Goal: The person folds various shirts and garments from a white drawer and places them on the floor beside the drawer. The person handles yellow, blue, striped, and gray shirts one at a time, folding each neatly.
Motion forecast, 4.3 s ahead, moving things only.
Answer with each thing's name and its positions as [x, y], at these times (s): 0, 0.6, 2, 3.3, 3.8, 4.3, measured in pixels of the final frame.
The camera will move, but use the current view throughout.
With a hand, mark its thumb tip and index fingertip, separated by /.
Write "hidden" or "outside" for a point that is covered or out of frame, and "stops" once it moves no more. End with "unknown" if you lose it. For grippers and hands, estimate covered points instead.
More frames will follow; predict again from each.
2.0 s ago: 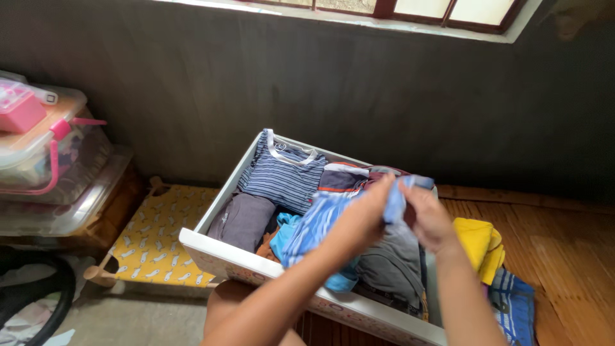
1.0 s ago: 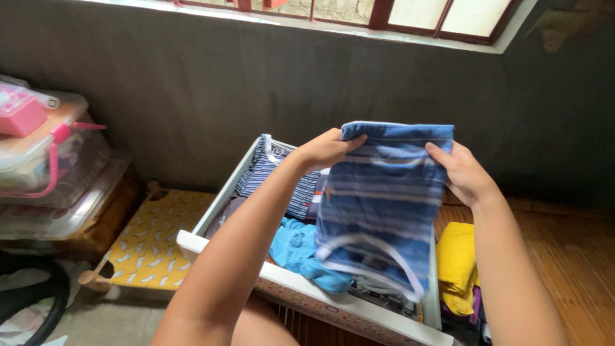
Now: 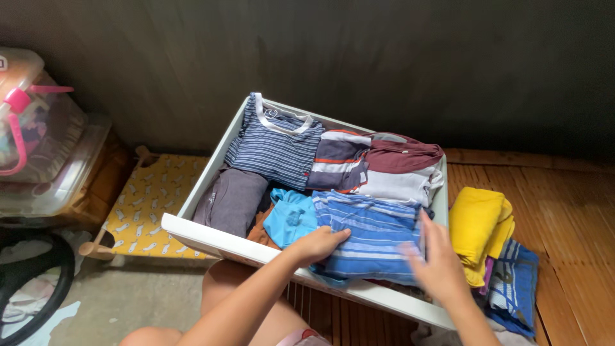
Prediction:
light blue striped shirt: [370, 235] [366, 211] [399, 210] hidden [413, 213] [413, 213]
navy thin-striped shirt: [276, 146] [276, 146] [276, 146] [245, 85] [290, 110] [308, 202]
left hand: [348, 232]/[346, 243] [331, 213]/[315, 212] [356, 198]/[351, 183] [253, 168]/[243, 155] [269, 154]/[289, 151] [329, 186]/[342, 182]
right hand: [405, 252]/[413, 223] [379, 203]/[366, 183] [384, 215]/[401, 193] [293, 96]/[291, 86] [344, 96]/[342, 101] [347, 195]/[354, 174]

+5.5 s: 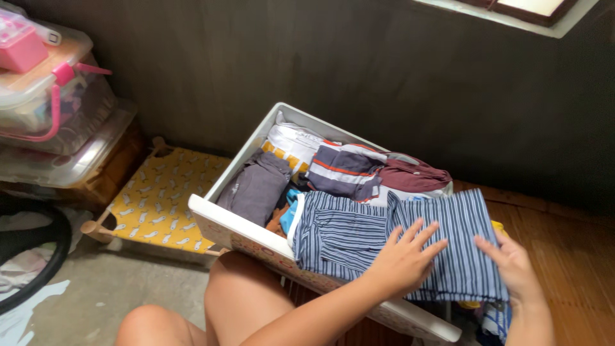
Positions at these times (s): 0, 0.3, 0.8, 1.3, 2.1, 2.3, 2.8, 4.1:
light blue striped shirt: [427, 233] [427, 233] [427, 233] [427, 233] [427, 233] [427, 233] [427, 233] [399, 224]
navy thin-striped shirt: [399, 240] [429, 241] [403, 234] [370, 235] [459, 161] [420, 217] [450, 183] [387, 221]
left hand: [427, 266]/[442, 238] [437, 268]/[412, 247] [400, 218]/[404, 220] [339, 222]/[330, 202] [282, 207]/[278, 185] [285, 208]/[281, 191] [288, 206]/[285, 197] [364, 224]/[358, 213]
right hand: [479, 240]/[474, 230] [512, 232]/[510, 218] [453, 216]/[453, 191] [389, 237]/[412, 218] [476, 218]/[453, 184] [424, 269]/[416, 230] [466, 195]/[458, 168] [395, 236]/[403, 228]

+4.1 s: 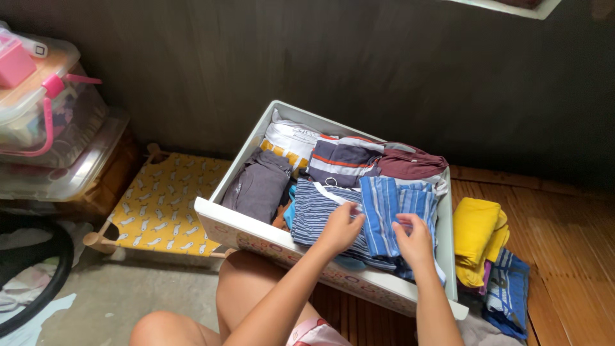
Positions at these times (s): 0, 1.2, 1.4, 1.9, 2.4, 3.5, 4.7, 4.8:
light blue striped shirt: [396, 213] [336, 238] [338, 236] [342, 239] [354, 240] [328, 227] [342, 204] [342, 199]
left hand: [363, 215]/[356, 206] [291, 176]/[321, 182] [301, 204]/[301, 199] [316, 224]/[296, 227] [339, 227]/[338, 225] [311, 233]/[307, 230] [315, 228]/[336, 213] [310, 219]/[335, 204]
right hand: [393, 225]/[401, 217] [381, 290]/[357, 276] [368, 306]/[358, 304] [375, 234]/[374, 228] [404, 230]/[388, 230] [346, 241]/[342, 199] [385, 241]/[375, 211] [391, 230]/[373, 208]

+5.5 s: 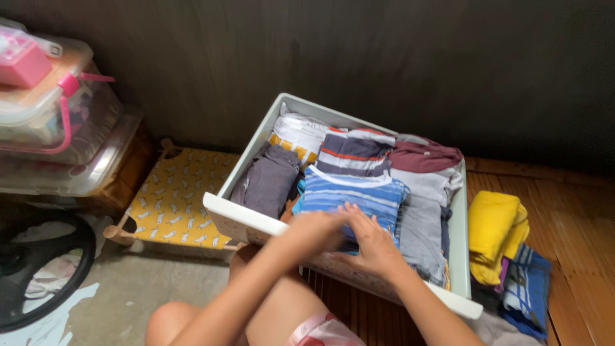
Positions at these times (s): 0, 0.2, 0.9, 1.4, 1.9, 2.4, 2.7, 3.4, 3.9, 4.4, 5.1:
light blue striped shirt: [354, 200] [350, 206] [360, 208] [457, 83] [450, 219] [454, 223] stops
navy thin-striped shirt: [397, 206] [397, 206] [433, 169] [461, 140] hidden hidden hidden hidden hidden [462, 303] [462, 303]
dark gray shirt: [266, 180] [266, 180] [266, 180] [266, 180] [266, 180] [293, 166] [338, 170] [325, 209] [339, 233] [356, 222] [369, 144]
left hand: [345, 242]/[358, 221] [378, 277]/[400, 255] [325, 217]/[325, 205] [281, 197]/[267, 171] [274, 190]/[268, 171] [282, 159]/[287, 159] [324, 173]/[321, 153] [240, 174]/[307, 158] [318, 218]/[290, 190] [325, 181]/[327, 177] [347, 182]/[372, 170]
right hand: [339, 257]/[342, 211] [340, 252]/[338, 213] [350, 252]/[342, 215] [477, 127]/[469, 116] [456, 275]/[434, 237] [381, 213]/[371, 198] [351, 178]/[351, 164] [372, 252]/[363, 242] [359, 255]/[352, 244] [386, 193]/[379, 181] [473, 161]/[436, 152]

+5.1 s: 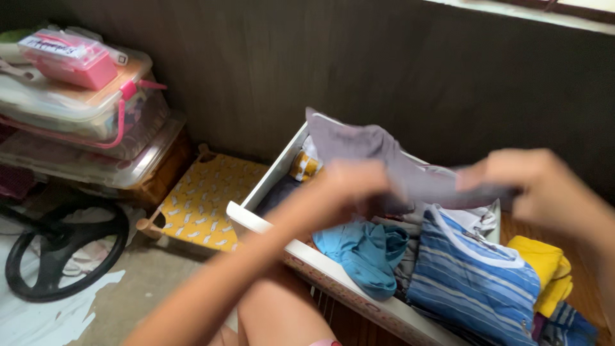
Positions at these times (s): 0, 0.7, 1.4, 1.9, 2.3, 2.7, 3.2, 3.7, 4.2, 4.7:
dark gray shirt: [394, 171] [410, 252] [397, 252] [394, 214] [371, 220] [375, 220] [384, 240] [400, 260] [397, 251] [401, 248]
left hand: [368, 207]/[395, 199] outside/[414, 342] [406, 317]/[394, 300] [346, 172]/[329, 164] [380, 269]/[349, 255] [385, 269]/[384, 271] [394, 294]/[392, 263] outside [410, 288]/[411, 272] [409, 271]/[405, 269]
right hand: [505, 202]/[465, 187] [540, 317]/[485, 293] [455, 302]/[446, 282] [414, 153]/[408, 147] [412, 215]/[425, 214] [431, 256]/[430, 233] [458, 262]/[443, 252] [489, 280]/[479, 268] [434, 285]/[456, 261] [436, 285]/[457, 261]

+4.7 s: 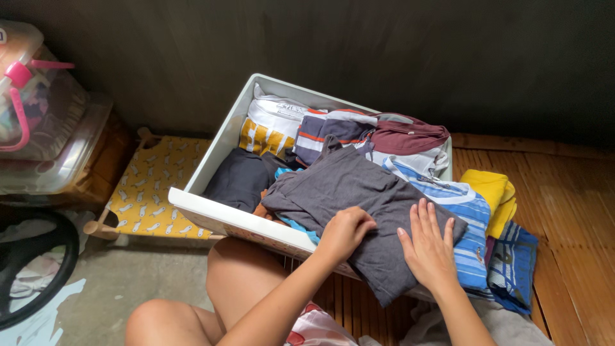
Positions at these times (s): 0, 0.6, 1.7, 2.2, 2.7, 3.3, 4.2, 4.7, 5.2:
dark gray shirt: [363, 204] [363, 206] [360, 197] [415, 108] [416, 128] [443, 226] [400, 199] [423, 181] [454, 176]
left hand: [373, 224]/[369, 224] [377, 228]/[375, 226] [380, 244]/[396, 225] [374, 80]/[355, 84] outside [408, 302]/[411, 291] [366, 197]/[356, 192] [348, 162]/[350, 167] [406, 230]/[429, 185]
right hand: [401, 232]/[417, 205] [402, 233]/[417, 206] [448, 193]/[436, 180] [519, 53]/[522, 41] [528, 28]/[526, 18] [545, 261]/[539, 256] [446, 178]/[451, 174] [402, 196]/[400, 181] [476, 203]/[462, 192]

